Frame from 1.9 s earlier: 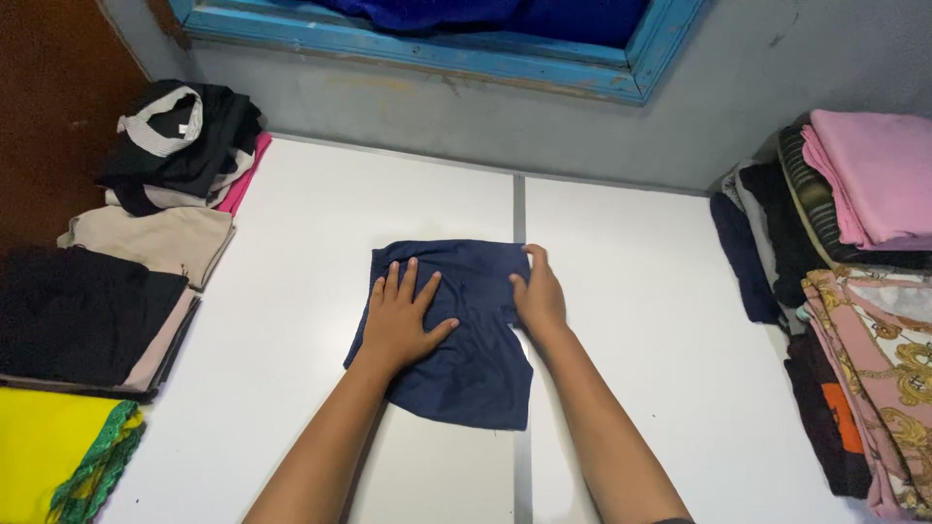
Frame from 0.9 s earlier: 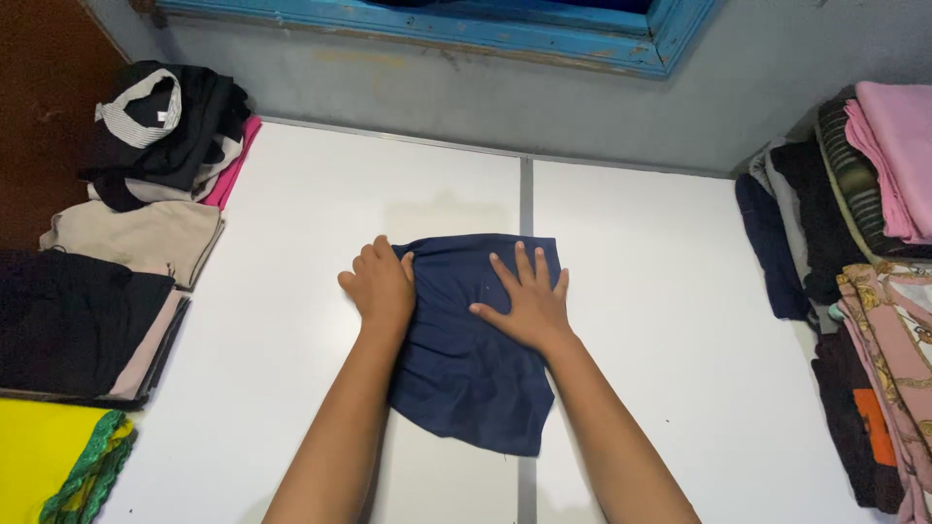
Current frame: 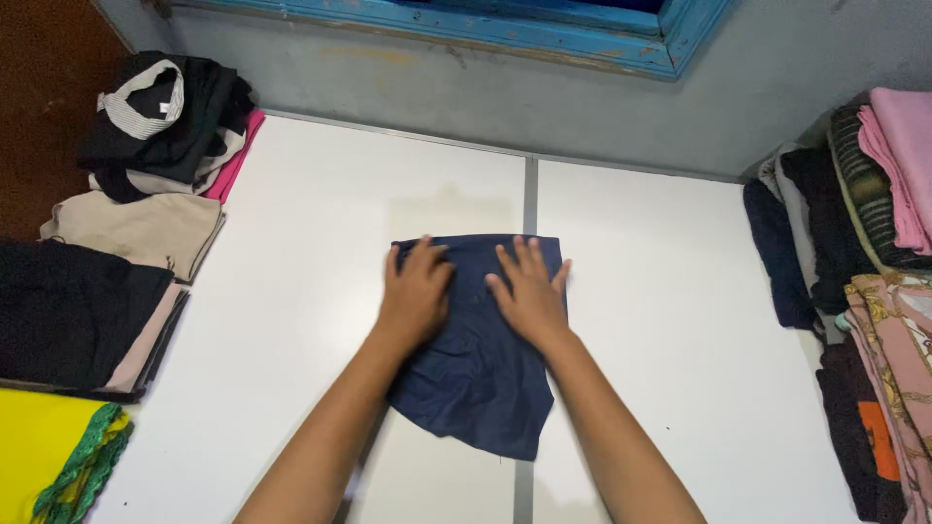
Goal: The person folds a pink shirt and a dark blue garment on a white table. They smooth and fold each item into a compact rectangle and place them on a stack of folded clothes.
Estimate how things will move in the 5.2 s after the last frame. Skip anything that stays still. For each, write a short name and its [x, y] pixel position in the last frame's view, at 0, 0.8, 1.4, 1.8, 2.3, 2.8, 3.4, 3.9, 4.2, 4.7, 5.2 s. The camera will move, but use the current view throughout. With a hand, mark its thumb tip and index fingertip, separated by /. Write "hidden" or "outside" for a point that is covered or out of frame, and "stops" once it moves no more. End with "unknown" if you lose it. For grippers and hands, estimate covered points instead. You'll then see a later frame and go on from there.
navy blue shorts: [472, 341] [468, 354] [462, 347] [464, 354] [472, 360] [470, 360] [474, 351] [471, 343] [473, 344] [466, 330] [465, 325]
left hand: [442, 284]/[450, 271] [457, 364]/[450, 306] [485, 367]/[442, 300] [493, 396]/[475, 322] [492, 414]/[486, 333] [477, 426]/[468, 330] [478, 348]/[481, 310] [453, 330]/[429, 288] [442, 298]/[442, 279] [456, 302]/[440, 265] [458, 304]/[440, 264]
right hand: [488, 276]/[496, 250] [499, 355]/[543, 345] [527, 326]/[540, 303] [523, 342]/[522, 304] [535, 395]/[542, 303] [543, 416]/[541, 339] [491, 359]/[495, 317] [496, 365]/[524, 315] [506, 309]/[503, 279] [463, 295]/[476, 258] [484, 254]/[500, 228]

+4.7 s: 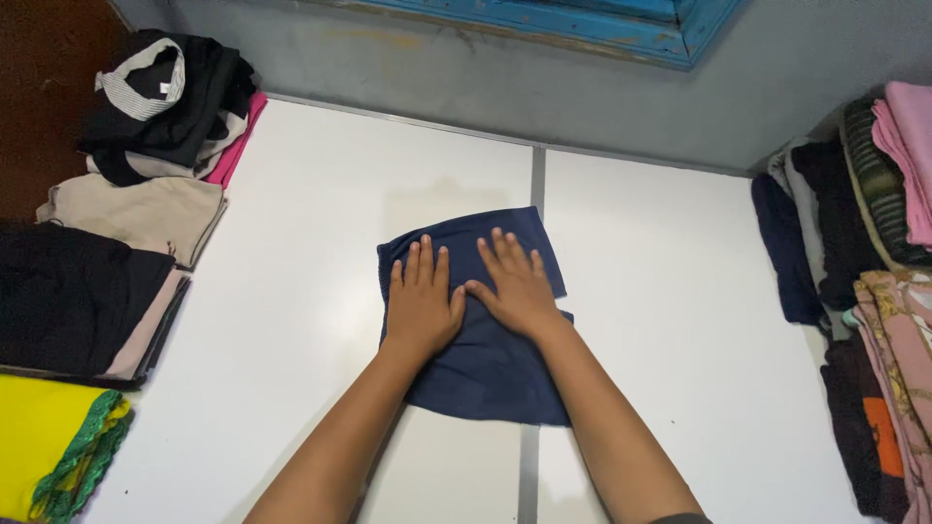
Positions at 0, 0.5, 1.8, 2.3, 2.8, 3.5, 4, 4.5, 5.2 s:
left hand: [461, 289]/[444, 250] [462, 290]/[444, 249] [460, 294]/[448, 252] [459, 295]/[448, 254] [457, 293]/[447, 253] [443, 292]/[435, 252] [442, 290]/[434, 252] [440, 290]/[433, 252] [549, 266]/[558, 252]
right hand: [468, 281]/[481, 244] [490, 240]/[506, 214] [566, 264]/[572, 237] [579, 252]/[579, 254] [553, 245]/[557, 247] [554, 254]/[565, 238] [569, 241]/[569, 248] [556, 248]/[559, 255] [603, 244]/[602, 250]

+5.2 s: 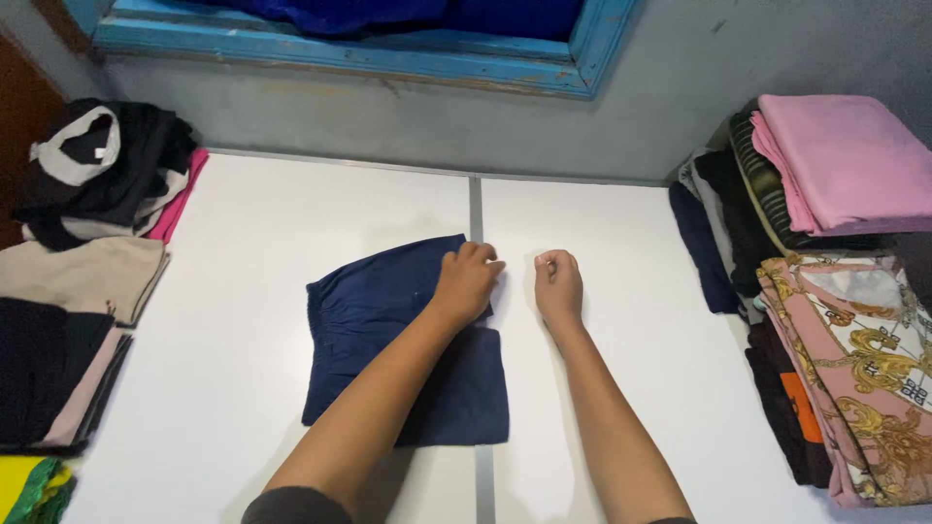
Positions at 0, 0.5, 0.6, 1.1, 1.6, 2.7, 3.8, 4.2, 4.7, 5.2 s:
left hand: [495, 285]/[502, 271] [505, 275]/[499, 276] [505, 273]/[500, 273] [503, 285]/[498, 286] [490, 265]/[496, 264] [228, 345]/[225, 347] outside [196, 429]/[194, 410] [343, 312]/[337, 294] [339, 274]/[339, 268]
right hand: [541, 258]/[542, 264] [555, 257]/[548, 260] [556, 258]/[548, 260] [541, 296]/[543, 293] [541, 275]/[542, 278] [312, 313]/[309, 303] outside [260, 378]/[256, 366] [444, 265]/[443, 257] [470, 259]/[465, 250]

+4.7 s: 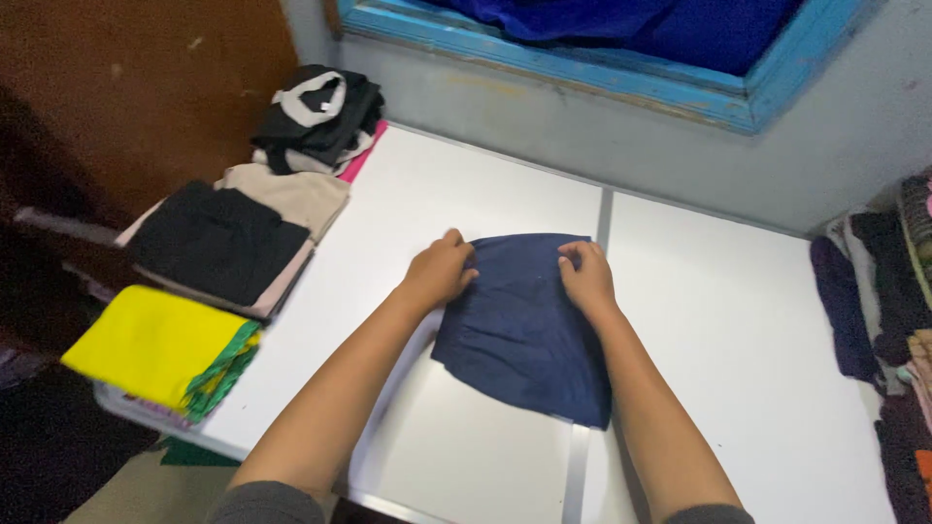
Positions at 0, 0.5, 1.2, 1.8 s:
navy blue shorts: [524, 323] [525, 323] [529, 356] [530, 348]
left hand: [473, 275]/[470, 258] [469, 245]/[469, 240] [450, 367]/[450, 353] [462, 318]/[447, 308]
right hand: [562, 259]/[562, 252] [587, 260]/[583, 251] [590, 414]/[595, 392] [508, 373]/[524, 318]

